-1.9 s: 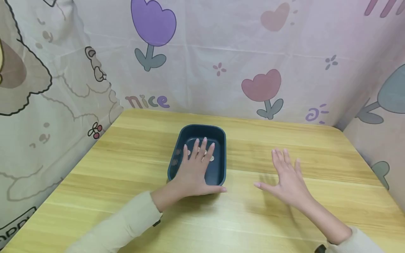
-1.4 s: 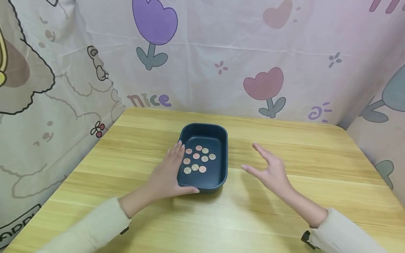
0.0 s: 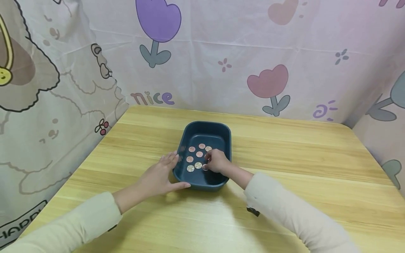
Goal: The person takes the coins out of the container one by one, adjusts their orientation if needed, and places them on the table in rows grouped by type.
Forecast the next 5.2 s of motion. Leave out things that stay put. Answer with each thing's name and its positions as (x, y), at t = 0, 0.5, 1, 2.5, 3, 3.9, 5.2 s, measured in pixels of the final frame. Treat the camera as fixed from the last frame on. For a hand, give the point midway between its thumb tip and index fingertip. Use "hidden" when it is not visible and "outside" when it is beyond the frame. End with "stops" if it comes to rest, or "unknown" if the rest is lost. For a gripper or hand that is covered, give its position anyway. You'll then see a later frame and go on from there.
copper coin: (206, 168) (205, 167) (204, 167) (221, 149) (244, 148) (244, 158) hidden
right hand: (200, 166) (201, 168) (201, 170) (221, 151) (244, 150) (245, 161) (208, 144)

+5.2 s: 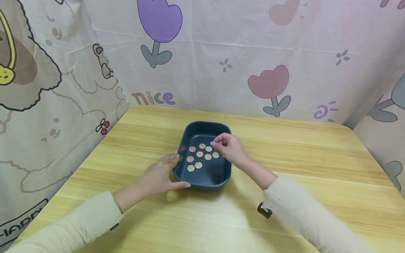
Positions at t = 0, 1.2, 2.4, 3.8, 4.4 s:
silver coin: (198, 165) (198, 165) (199, 166) (236, 156) (245, 172)
right hand: (209, 144) (194, 166) (194, 168) (236, 158) (246, 174)

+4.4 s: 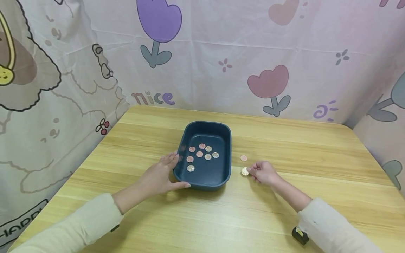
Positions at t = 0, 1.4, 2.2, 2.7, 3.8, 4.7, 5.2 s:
silver coin: (190, 168) (190, 168) (190, 168) (190, 168) (193, 169) (209, 154) (233, 157)
right hand: (246, 174) (233, 155) (190, 156) (186, 167) (191, 169) (208, 154) (233, 158)

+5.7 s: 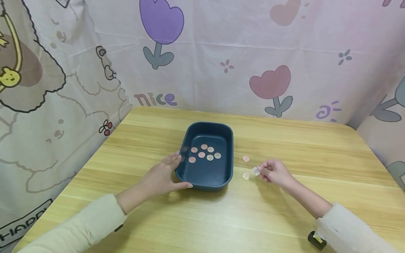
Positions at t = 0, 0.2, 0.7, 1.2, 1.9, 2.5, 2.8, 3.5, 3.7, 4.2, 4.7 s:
silver coin: (256, 171) (259, 176) (260, 178) stops
right hand: (255, 172) (259, 177) (261, 180) (262, 180) (247, 161) (220, 151) (208, 149) (197, 145) (196, 146) (197, 153) (197, 157)

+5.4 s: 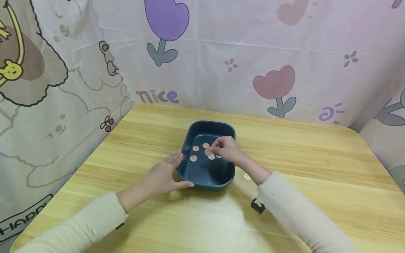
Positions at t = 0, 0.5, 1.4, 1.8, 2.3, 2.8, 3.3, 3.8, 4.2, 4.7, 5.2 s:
copper coin: (209, 152) (237, 148) (261, 158) stops
right hand: (206, 151) (236, 149) (261, 159) (261, 161) (260, 157) (241, 141) (213, 139) (203, 147) (206, 155) (206, 159) (203, 155)

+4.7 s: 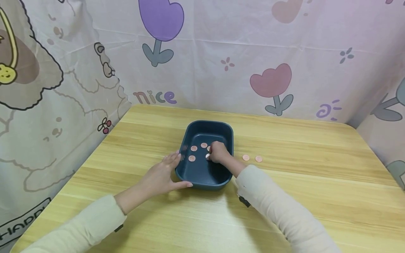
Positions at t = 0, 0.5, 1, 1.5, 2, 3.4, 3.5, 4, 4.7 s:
silver coin: (208, 156) (204, 157) (209, 149) (223, 148) (246, 153) (273, 178) stops
right hand: (204, 158) (201, 155) (207, 149) (222, 147) (247, 155) (274, 180) (274, 180) (271, 170) (241, 149)

